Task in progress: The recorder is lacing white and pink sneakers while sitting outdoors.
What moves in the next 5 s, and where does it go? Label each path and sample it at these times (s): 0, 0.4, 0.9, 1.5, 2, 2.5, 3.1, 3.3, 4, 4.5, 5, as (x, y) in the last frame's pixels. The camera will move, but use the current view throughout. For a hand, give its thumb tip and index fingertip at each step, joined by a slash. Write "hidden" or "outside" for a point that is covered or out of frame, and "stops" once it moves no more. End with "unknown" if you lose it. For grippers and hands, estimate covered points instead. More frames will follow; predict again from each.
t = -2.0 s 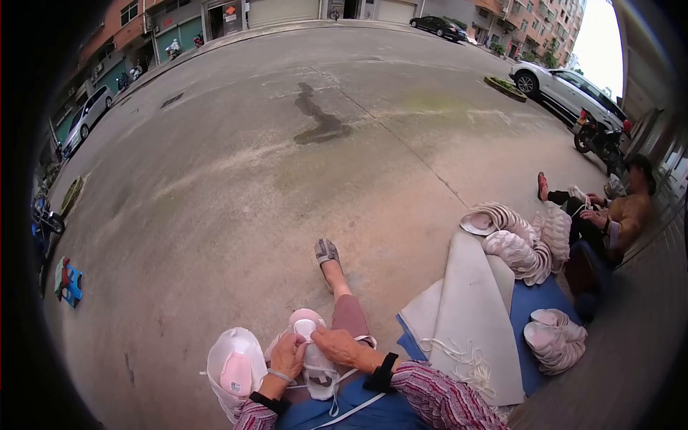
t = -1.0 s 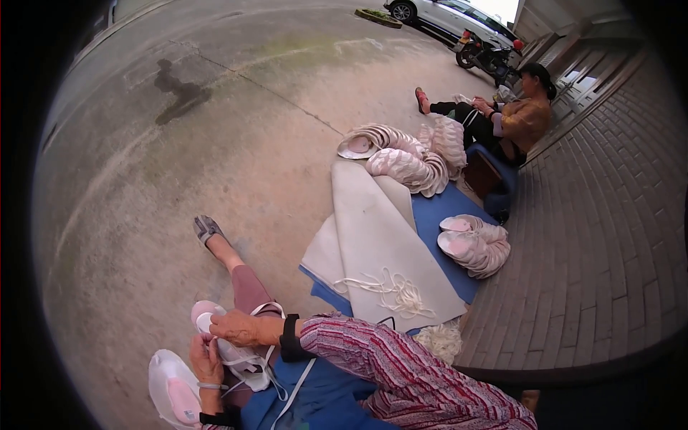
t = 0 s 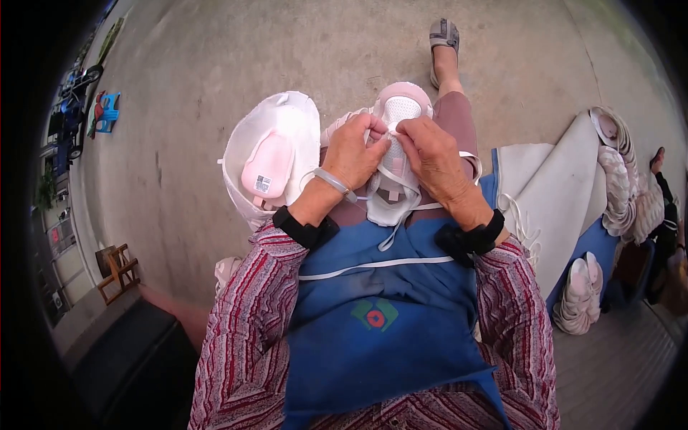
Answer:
white and pink sneaker upper: (396, 153) (400, 150) (400, 152) (407, 127) (407, 127) (407, 127) (399, 153) (391, 151) (398, 146) (402, 158) (402, 158)
white shoelace: (393, 174) (398, 170) (381, 132) (418, 139) (387, 142) (388, 148) (375, 162) (344, 140) (225, 160) (222, 203) (420, 169)
left hand: (385, 140)/(380, 130) (391, 128)/(389, 123) (347, 130)/(343, 129) (349, 129)/(358, 128) (376, 144)/(382, 152) (389, 155)/(390, 163) (352, 90)/(378, 93) (148, 39)/outside unknown
right hand: (404, 141)/(403, 133) (414, 135)/(413, 118) (409, 145)/(414, 122) (375, 190)/(364, 174) (390, 150)/(382, 139) (395, 154)/(391, 147) (448, 122)/(437, 109) (436, 132)/(418, 115) (425, 139)/(421, 120) (451, 134)/(445, 123) (424, 197)/(425, 164)

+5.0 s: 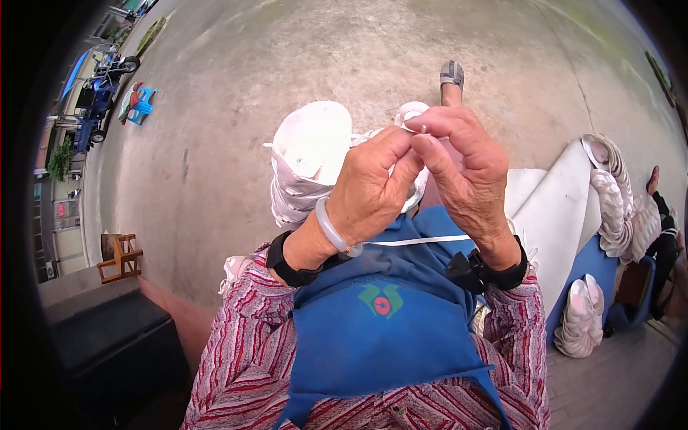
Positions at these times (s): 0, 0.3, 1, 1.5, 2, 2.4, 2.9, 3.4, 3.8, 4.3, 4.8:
white and pink sneaker upper: (413, 177) (413, 177) (413, 177) (408, 151) stops
white shoelace: (417, 131) (417, 172) (410, 143) (408, 146) (409, 140) (409, 145) stops
left hand: (423, 151)/(427, 147) (376, 138)/(390, 138) (371, 134)/(377, 131) (391, 150)/(389, 147) (386, 136)/(383, 136) (385, 141)/(383, 138) (383, 154)/(385, 156) (384, 156)/(386, 158) (391, 148)/(385, 151) (393, 142)/(388, 143) (397, 135)/(394, 136)
right hand: (419, 140)/(419, 125) (540, 138)/(516, 131) (473, 148)/(468, 138) (430, 154)/(430, 149) (432, 144)/(433, 143) (440, 147)/(434, 134) (435, 160)/(431, 154) (425, 146)/(425, 140) (436, 153)/(438, 151) (433, 149)/(435, 150) (430, 149)/(434, 149)

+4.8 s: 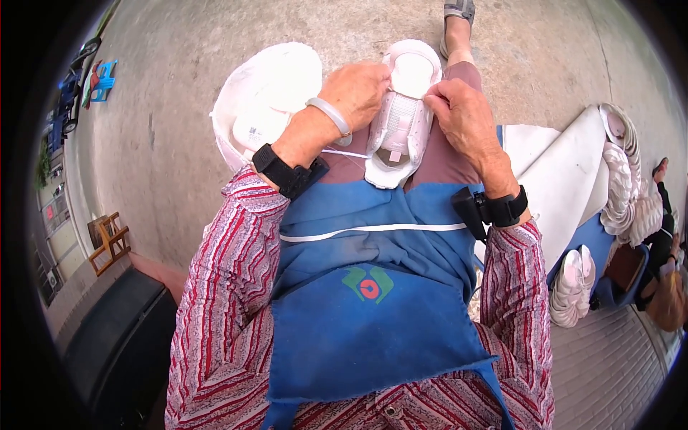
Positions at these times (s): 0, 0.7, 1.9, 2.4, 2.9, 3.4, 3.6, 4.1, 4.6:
white and pink sneaker upper: (403, 113) (404, 113) (406, 116) (396, 114) (409, 120) (418, 110) (419, 103) (418, 113) (396, 110)
white shoelace: (406, 95) (411, 97) (437, 96) (426, 90) (391, 86) (369, 84) (360, 83) (352, 87) (401, 86)
left hand: (386, 80)/(382, 80) (389, 86)/(381, 87) (389, 105)/(383, 90) (405, 105)/(386, 77) (412, 103)/(395, 82) (415, 100)/(401, 74) (420, 96)/(406, 70) (418, 104)/(404, 71) (391, 97)/(380, 71)
right hand: (431, 100)/(436, 99) (430, 103)/(440, 96) (426, 122)/(430, 115) (418, 121)/(423, 112) (427, 115)/(426, 107) (430, 123)/(421, 104) (432, 121)/(421, 99) (418, 131)/(410, 111) (396, 101)/(402, 96)

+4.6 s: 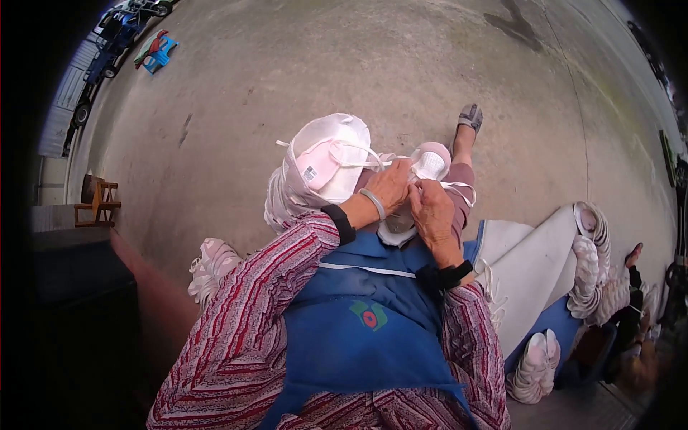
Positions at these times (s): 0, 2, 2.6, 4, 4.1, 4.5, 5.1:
white shoelace: (419, 178) (447, 194) (434, 198) (430, 196) (433, 198) (430, 198) (432, 207)
left hand: (410, 186)/(407, 164) (410, 171)/(409, 153) (434, 166)/(428, 163) (415, 157)/(402, 149) (421, 169)/(405, 161) (440, 174)/(419, 143) (430, 163)/(412, 134)
right hand: (414, 189)/(419, 186) (417, 199)/(423, 195) (439, 232)/(439, 236) (480, 225)/(481, 224) (454, 211)/(457, 204) (438, 205)/(437, 206) (461, 215)/(461, 213)

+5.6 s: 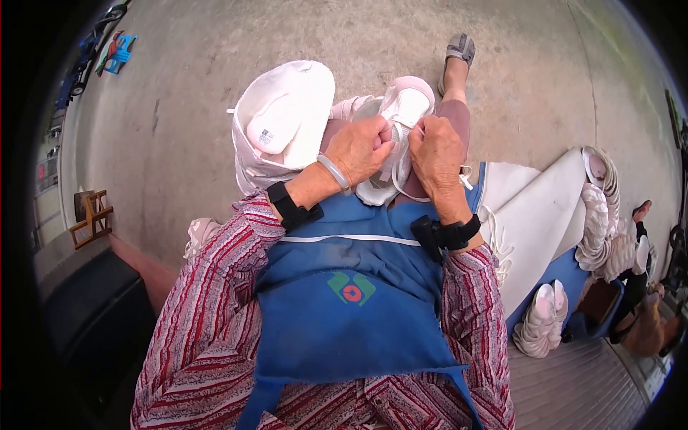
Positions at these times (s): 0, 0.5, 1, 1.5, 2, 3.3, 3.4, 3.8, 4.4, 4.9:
white shoelace: (402, 145) (411, 145) (406, 156) (401, 161) (354, 195) (400, 201) (409, 215) (398, 198) (394, 130) (353, 136)
left hand: (389, 144)/(381, 141) (388, 133)/(379, 128) (425, 117)/(406, 76) (388, 170)/(375, 176) (384, 132)/(398, 143) (397, 249)/(388, 263) (392, 214)/(395, 232) (388, 154)/(411, 167) (120, 149)/(124, 140) (79, 182)/(83, 159)
right hand: (416, 131)/(424, 129) (424, 121)/(427, 128) (409, 161)/(409, 164) (407, 188)/(416, 188) (334, 261)/(345, 259) (395, 158)/(388, 164) (407, 162)/(397, 168) (399, 174)/(386, 183) (481, 175)/(476, 175) (491, 177)/(491, 176)

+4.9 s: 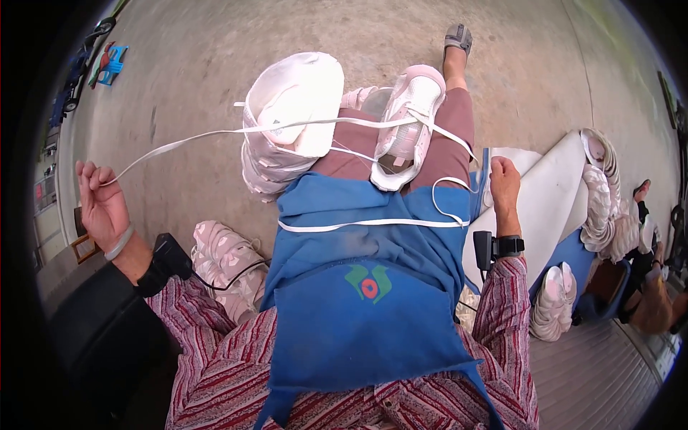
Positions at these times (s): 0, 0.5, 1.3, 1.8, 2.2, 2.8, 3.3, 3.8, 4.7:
white shoelace: (365, 124) (362, 128) (404, 116) (412, 121) (405, 117) stops
left hand: (80, 189)/(84, 165) (372, 168)/(377, 171) (375, 106)/(368, 108) (369, 122)/(363, 121) (373, 112)/(369, 117) (383, 108)/(381, 113) (392, 108)/(384, 111) (386, 112)/(381, 108) (381, 119)/(381, 109)
right hand: (496, 160)/(495, 159) (446, 187)/(436, 179) (448, 175)/(456, 166) (442, 175)/(443, 171) (431, 151)/(433, 150) (432, 128)/(435, 129) (431, 130)/(435, 129) (435, 126)/(438, 128) (417, 134)/(431, 128)

